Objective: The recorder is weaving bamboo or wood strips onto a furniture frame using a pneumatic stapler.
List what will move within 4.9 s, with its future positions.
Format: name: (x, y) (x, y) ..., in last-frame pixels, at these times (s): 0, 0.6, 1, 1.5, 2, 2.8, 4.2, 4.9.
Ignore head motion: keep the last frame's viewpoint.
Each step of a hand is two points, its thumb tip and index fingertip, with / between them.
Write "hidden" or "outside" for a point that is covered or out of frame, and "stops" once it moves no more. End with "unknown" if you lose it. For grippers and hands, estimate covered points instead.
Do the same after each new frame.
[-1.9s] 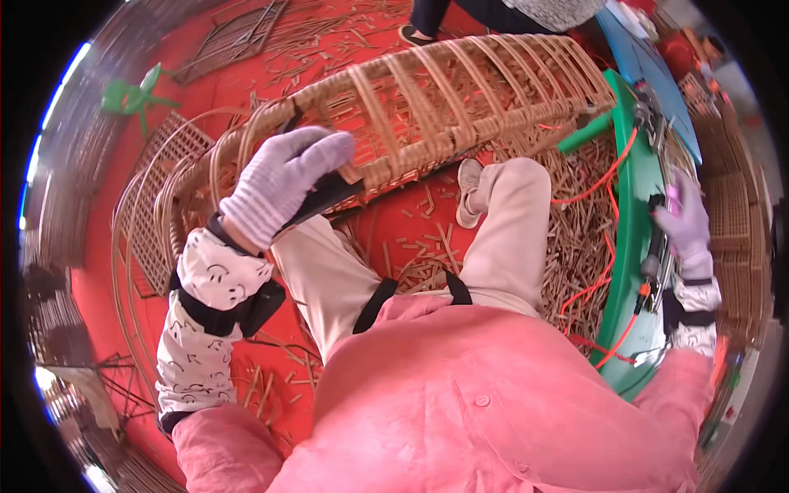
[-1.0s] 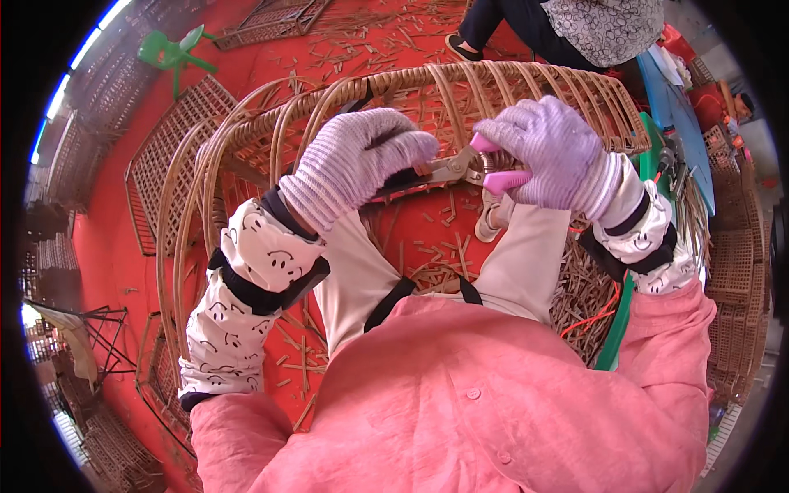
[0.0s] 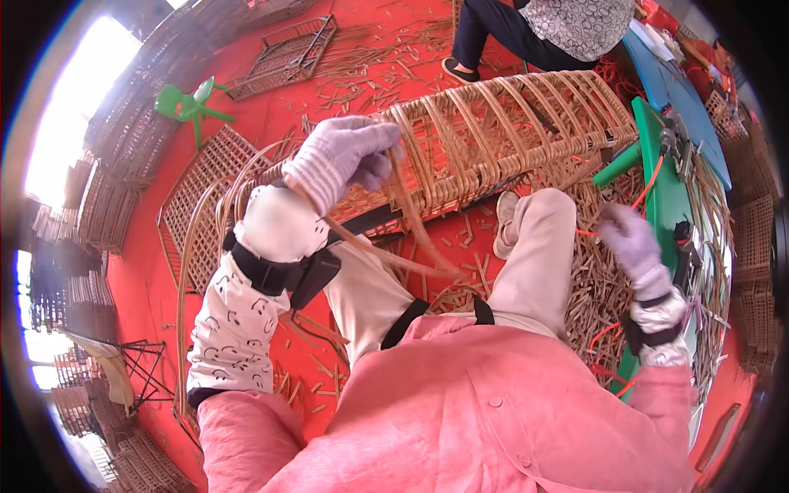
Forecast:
woven wicker furniture frame: (438, 154) (438, 154) (438, 154) (407, 164) (409, 168) (411, 168) (400, 181) (484, 159)
tan double weaving strip: (407, 203) (401, 236) (404, 231) (397, 199) (398, 250) (401, 214) (396, 227) (375, 237)
left hand: (388, 130)/(386, 147) (392, 162)/(389, 174) (379, 162)/(387, 184) (391, 201)/(386, 218) (378, 243)/(388, 232) (383, 217)/(383, 220) (370, 266)/(371, 239) (347, 256)/(347, 241)
right hand: (601, 227)/(606, 209) (403, 272)/(403, 282) (401, 253)/(407, 260) (386, 203)/(382, 200) (400, 250)/(409, 280) (392, 215)/(387, 210) (461, 240)/(461, 234) (682, 252)/(693, 257)

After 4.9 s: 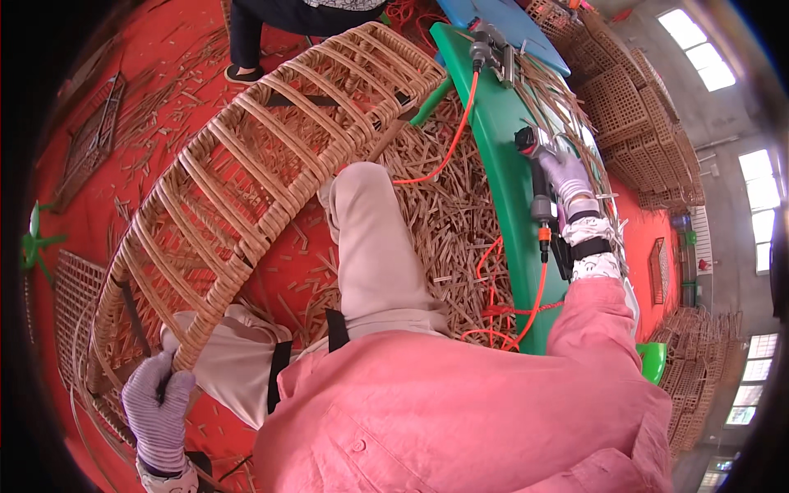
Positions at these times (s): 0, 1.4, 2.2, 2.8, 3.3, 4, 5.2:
woven wicker furniture frame: (234, 191) (177, 264) (182, 251) (205, 193) (200, 187) (220, 192) (205, 211)
pink-handled shears: (573, 209) (573, 209) (573, 209) (573, 209) (573, 209) (594, 211) (392, 117)
grey pneumatic stapler with red cap: (540, 170) (230, 283) (134, 391) (556, 151) (534, 160) stops
tan double weaving strip: (191, 333) (178, 361) (161, 348) (149, 337) (143, 330) (148, 317) (150, 337)
left hand: (177, 377)/(169, 359) (204, 376)/(188, 361) (206, 376)/(186, 358) (164, 362)/(152, 350) (124, 383)/(120, 374) (147, 336)/(151, 333) (66, 362)/(66, 341)
right hand: (539, 156)/(553, 154) (346, 341)/(287, 285) (247, 439)/(173, 396) (546, 154)/(543, 151) (561, 134)/(557, 146) (590, 200)/(590, 201) (434, 133)/(434, 86)

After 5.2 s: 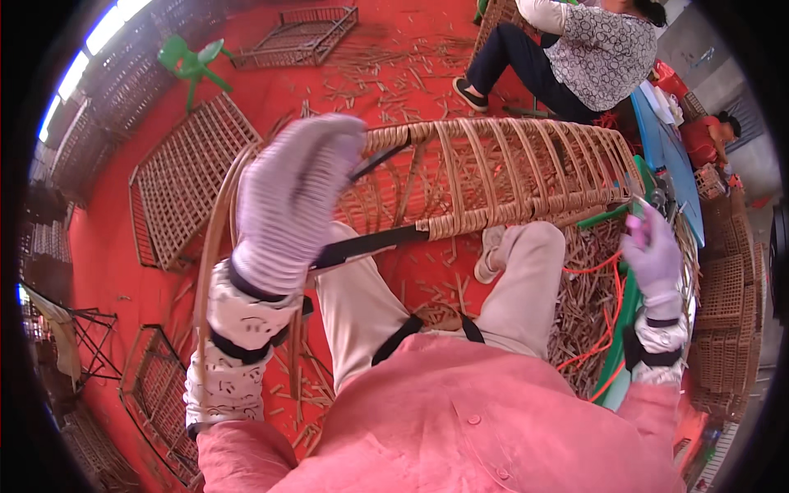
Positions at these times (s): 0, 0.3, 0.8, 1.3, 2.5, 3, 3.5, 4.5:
pink-handled shears: (636, 222) (666, 337) hidden hidden (666, 342) stops
tan double weaving strip: hidden (325, 232) (317, 225) (423, 286) (406, 216) (422, 285) (420, 225) (422, 231)
left hand: (360, 143)/(363, 135) (343, 129)/(332, 112) (392, 93)/(384, 85) (422, 179)/(418, 154) (408, 217)/(394, 245) (397, 264)/(415, 242) (401, 231)/(385, 252) (392, 269)/(387, 238)
right hand: (630, 242)/(642, 215) (664, 328)/(676, 331) (650, 253)/(659, 241) (486, 258)/(452, 296) (394, 201)/(386, 214) (418, 278)/(408, 313) (383, 224)/(373, 208) (396, 282)/(385, 264)

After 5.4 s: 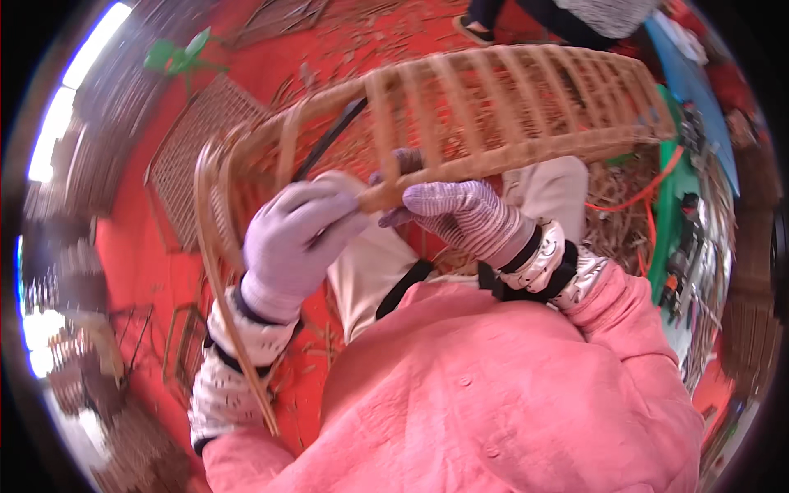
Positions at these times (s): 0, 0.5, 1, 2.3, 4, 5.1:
woven wicker furniture frame: (425, 126) (522, 105) (517, 93) (460, 116) (518, 98) (551, 118)
pink-handled shears: (695, 290) (695, 290) hidden hidden hidden (690, 308)
grey pneumatic stapler with red cap: (688, 240) (688, 240) (684, 228) (704, 176) (711, 240) (695, 252)
tan double weaving strip: (388, 173) (388, 157) (406, 84) (490, 142) (479, 119) (433, 131)
left hand: (357, 227)/(347, 204) (356, 189)/(353, 175) (373, 107)/(375, 93) (449, 179)/(449, 168) (460, 157)/(447, 129) (387, 122)/(377, 134)
right hand: (413, 187)/(391, 170) (543, 125)/(529, 124) (673, 198)/(677, 196) (701, 236)/(700, 212) (706, 249)/(703, 242) (680, 315)/(685, 317)

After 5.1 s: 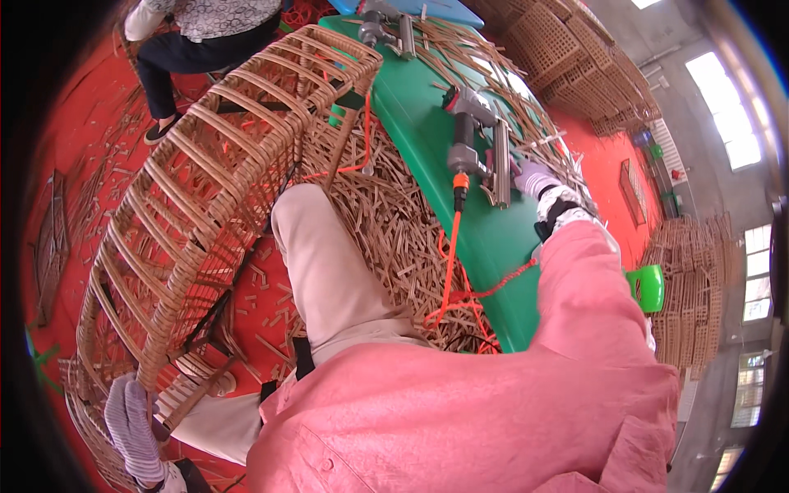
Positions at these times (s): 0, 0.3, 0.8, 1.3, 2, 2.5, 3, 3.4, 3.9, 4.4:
woven wicker furniture frame: (203, 210) (190, 214) (131, 313) (131, 313) (142, 296) (155, 271) (155, 271) (155, 271) (155, 271) (162, 264)
pink-handled shears: (514, 166) (543, 142) (127, 247) (97, 287) (145, 380) (122, 358) (504, 154) (492, 171) (449, 228) (449, 228)
tan double weaving strip: (150, 345) (144, 356) (122, 366) (122, 366) (134, 348) (134, 355) stops
tan double weaving strip: (101, 393) (101, 393) (101, 393) (101, 393) (101, 393) (101, 393) (156, 377) (168, 390) (167, 397) (145, 350)
left hand: (129, 382)/(137, 385) (131, 383)/(138, 382) (211, 414)/(184, 376) (189, 412)/(150, 393) (142, 370)/(142, 364) (94, 382)/(91, 364) (110, 320)/(118, 318) (123, 342)/(127, 341) (126, 348)/(131, 342) (142, 355)/(155, 367)
right hand: (514, 175)/(521, 169) (561, 136)/(563, 138) (173, 267)/(165, 237) (162, 415)/(101, 303) (186, 345)/(145, 309) (167, 318)/(145, 273) (494, 159)/(515, 140) (314, 232)/(316, 224) (203, 432)/(225, 438) (120, 325)/(122, 340)

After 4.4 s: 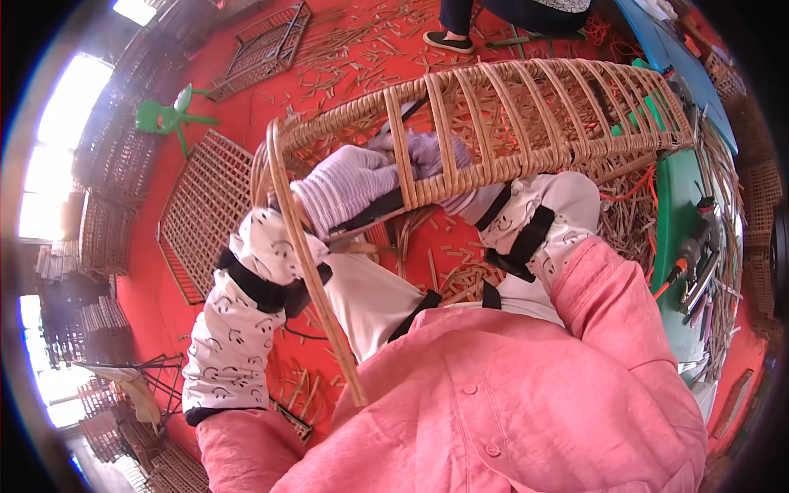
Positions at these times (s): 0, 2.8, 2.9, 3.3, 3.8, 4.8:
woven wicker furniture frame: (469, 133) (454, 139) (448, 140) (452, 140) (448, 139) (507, 123)
left hand: (399, 173)/(391, 192) (398, 217)/(385, 192) (395, 219)/(382, 195) (392, 221)/(388, 190) (371, 200)/(372, 191) (361, 207)/(359, 201)
right hand: (386, 136)/(374, 148) (404, 235)/(404, 216) (404, 241)/(399, 228) (401, 222)/(385, 202) (392, 214)/(376, 206) (697, 217)/(702, 211)

